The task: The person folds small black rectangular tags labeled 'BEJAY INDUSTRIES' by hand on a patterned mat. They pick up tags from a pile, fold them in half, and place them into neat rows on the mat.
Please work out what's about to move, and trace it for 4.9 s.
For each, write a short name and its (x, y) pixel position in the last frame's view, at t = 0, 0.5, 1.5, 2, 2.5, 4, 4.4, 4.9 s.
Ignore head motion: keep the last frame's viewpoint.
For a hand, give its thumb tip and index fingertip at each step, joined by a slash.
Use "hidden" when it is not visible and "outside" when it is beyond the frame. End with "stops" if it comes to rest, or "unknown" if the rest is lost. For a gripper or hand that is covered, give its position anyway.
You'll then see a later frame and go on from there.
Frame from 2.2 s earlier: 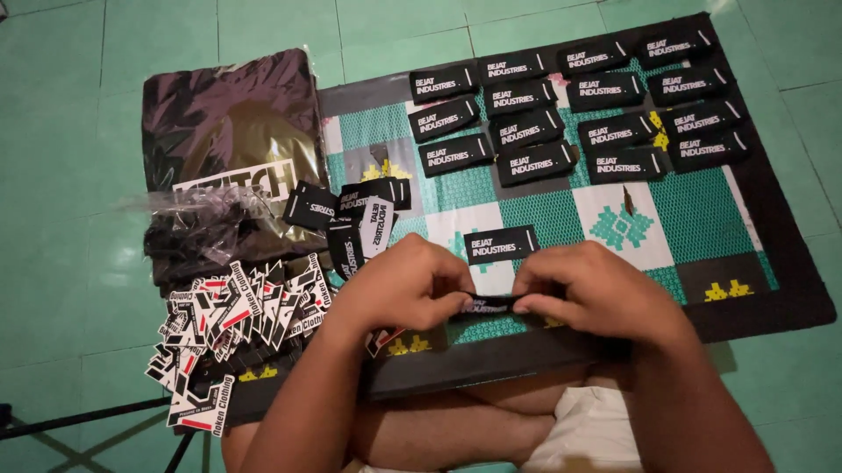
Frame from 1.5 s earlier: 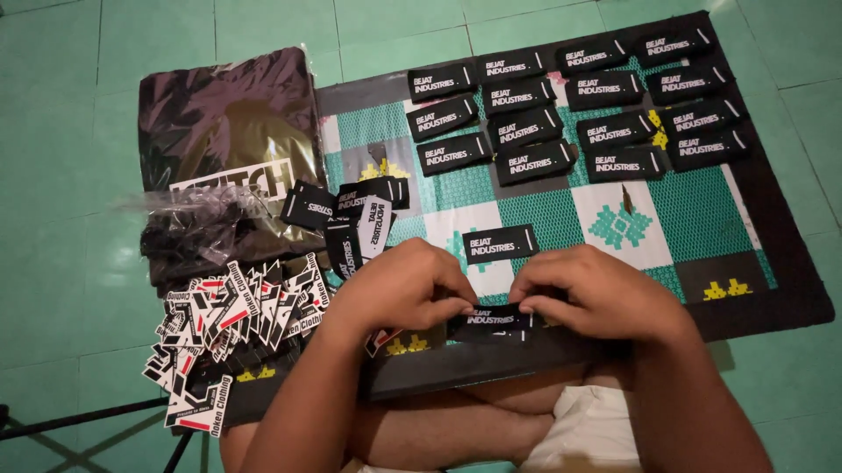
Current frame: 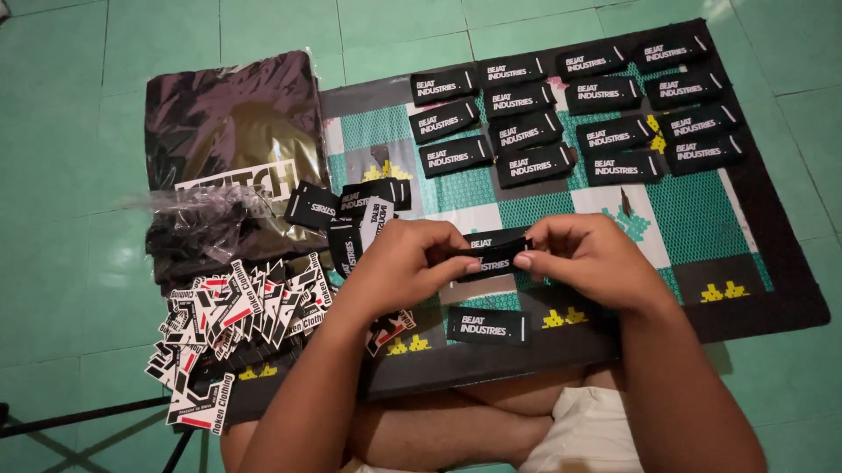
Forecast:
black tag with white lettering: (493, 261) (492, 260) (492, 258) (494, 257) (494, 259) (503, 237) stops
left hand: (472, 265)/(469, 261) (474, 264)/(470, 264) (477, 271)/(478, 257) (481, 264)/(475, 258) (479, 261)/(477, 263) (474, 247)/(470, 237) (473, 248)/(472, 234) (474, 233)/(489, 216)
right hand: (521, 262)/(520, 258) (521, 258)/(522, 256) (517, 261)/(514, 248) (512, 260)/(512, 241) (518, 252)/(523, 245) (524, 252)/(522, 239) stops

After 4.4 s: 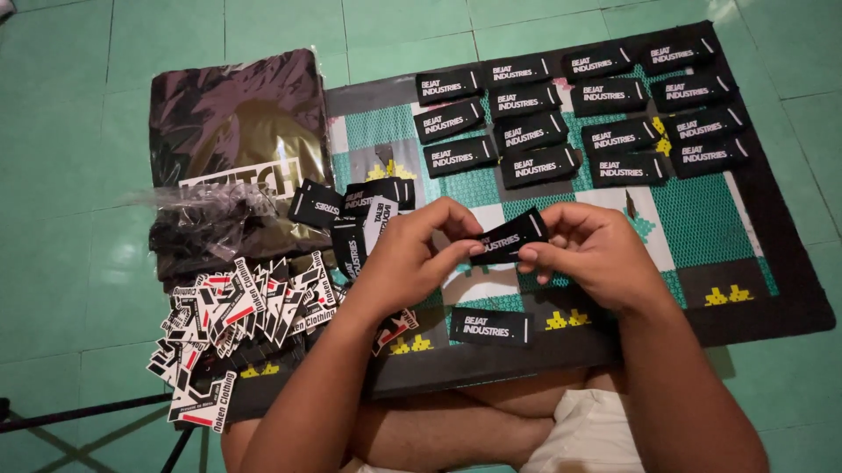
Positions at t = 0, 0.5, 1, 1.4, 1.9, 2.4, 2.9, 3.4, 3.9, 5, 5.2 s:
left hand: (477, 249)/(476, 235) (479, 234)/(494, 216) (490, 256)/(497, 208) (486, 257)/(499, 210) (485, 236)/(485, 210) (478, 229)/(484, 214) (474, 224)/(482, 214) (474, 226)/(483, 214) (476, 233)/(482, 223) (478, 239)/(480, 233) (478, 240)/(480, 230)
right hand: (527, 254)/(525, 237) (527, 258)/(527, 238) (530, 242)/(524, 230) (531, 241)/(524, 230) (533, 240)/(527, 229) (534, 235)/(527, 226) (533, 232)/(526, 226) (538, 227)/(531, 210) (532, 221)/(525, 209) (527, 232)/(520, 223) (526, 233)/(521, 223)

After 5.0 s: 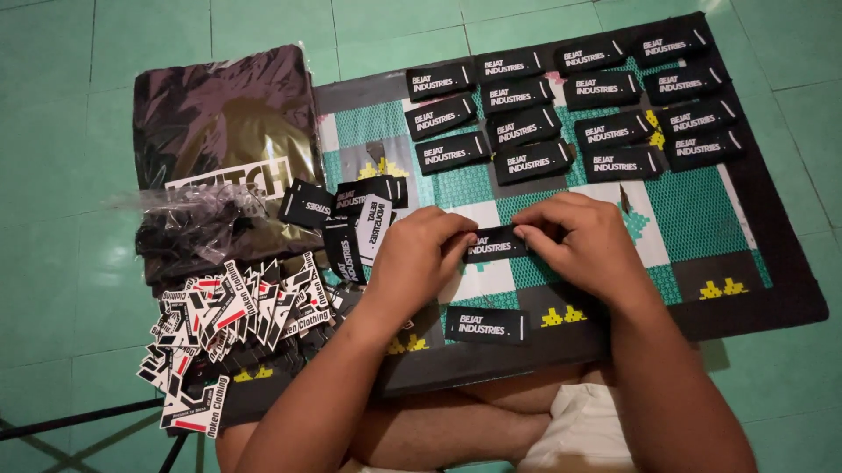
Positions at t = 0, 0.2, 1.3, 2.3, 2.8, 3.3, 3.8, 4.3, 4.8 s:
left hand: (471, 236)/(474, 230) (472, 237)/(473, 226) (471, 265)/(469, 243) (473, 265)/(471, 243) (489, 250)/(487, 243) (479, 259)/(475, 234) (470, 260)/(469, 232) stops
right hand: (521, 228)/(514, 219) (520, 229)/(514, 219) (524, 258)/(522, 237) (510, 250)/(505, 228) (511, 250)/(507, 230) (534, 250)/(530, 228) stops

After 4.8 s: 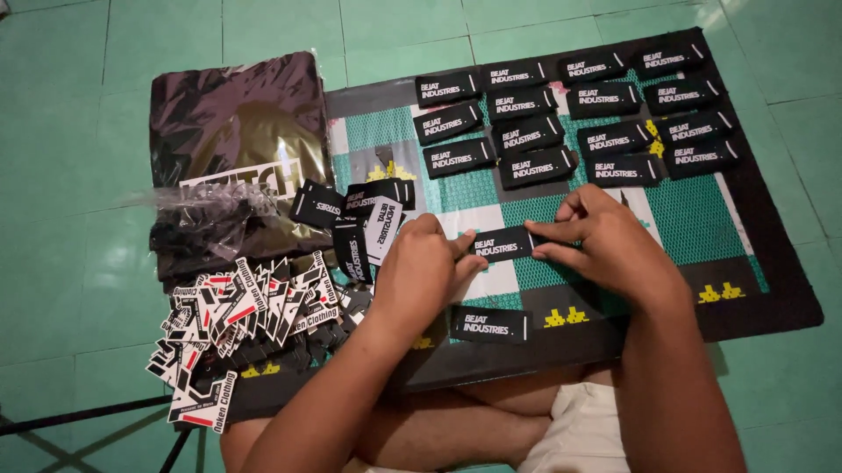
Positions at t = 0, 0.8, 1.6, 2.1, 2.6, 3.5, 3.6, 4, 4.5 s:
left hand: (477, 261)/(471, 234) (499, 267)/(496, 232) (491, 262)/(486, 246) (488, 264)/(482, 245) (490, 263)/(493, 234) (501, 250)/(503, 248) (501, 252)/(500, 248) (491, 257)/(482, 243) (484, 259)/(477, 238)
right hand: (541, 251)/(536, 227) (541, 251)/(530, 224) (517, 260)/(515, 237) (522, 256)/(517, 229) (532, 255)/(525, 227) (533, 250)/(530, 234) (533, 247)/(530, 227) (537, 248)/(530, 224) (541, 248)/(533, 225)

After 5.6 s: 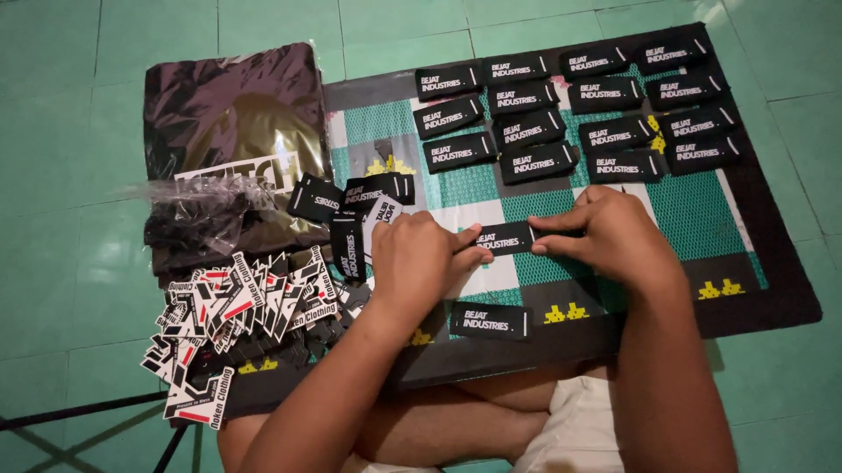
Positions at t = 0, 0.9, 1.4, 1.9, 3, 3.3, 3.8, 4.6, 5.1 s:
left hand: (479, 254)/(471, 234) (475, 253)/(468, 236) (480, 251)/(473, 233) (478, 253)/(472, 234) (509, 250)/(504, 239) (490, 255)/(488, 238) (482, 256)/(478, 233) stops
right hand: (540, 248)/(535, 219) (543, 246)/(538, 219) (506, 242)/(502, 232) (535, 245)/(530, 222) (538, 244)/(534, 220) (540, 246)/(535, 221) (542, 245)/(537, 223) (546, 243)/(539, 223) (541, 249)/(541, 231)

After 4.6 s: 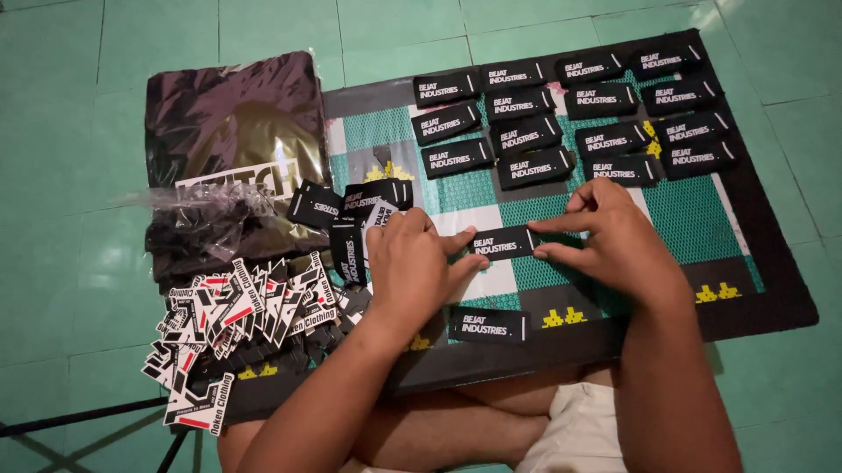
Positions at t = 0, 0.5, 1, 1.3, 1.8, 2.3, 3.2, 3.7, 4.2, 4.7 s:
black tag with white lettering: hidden hidden hidden hidden hidden hidden hidden (487, 314) (488, 283) (500, 251)
left hand: (480, 262)/(473, 237) (479, 263)/(473, 237) (479, 263)/(472, 236) (479, 263)/(473, 235) (479, 264)/(474, 236) (474, 264)/(468, 234) (444, 241)/(465, 230) (479, 276)/(473, 271) (508, 336)/(501, 269) (485, 247)/(479, 229)
right hand: (543, 248)/(536, 227) (538, 253)/(538, 236) (535, 254)/(538, 253) (532, 254)/(538, 253) (532, 250)/(529, 228) (535, 250)/(530, 226) (532, 335)/(520, 316) (515, 341)/(514, 309) (523, 289)/(518, 285) (529, 238)/(520, 231)

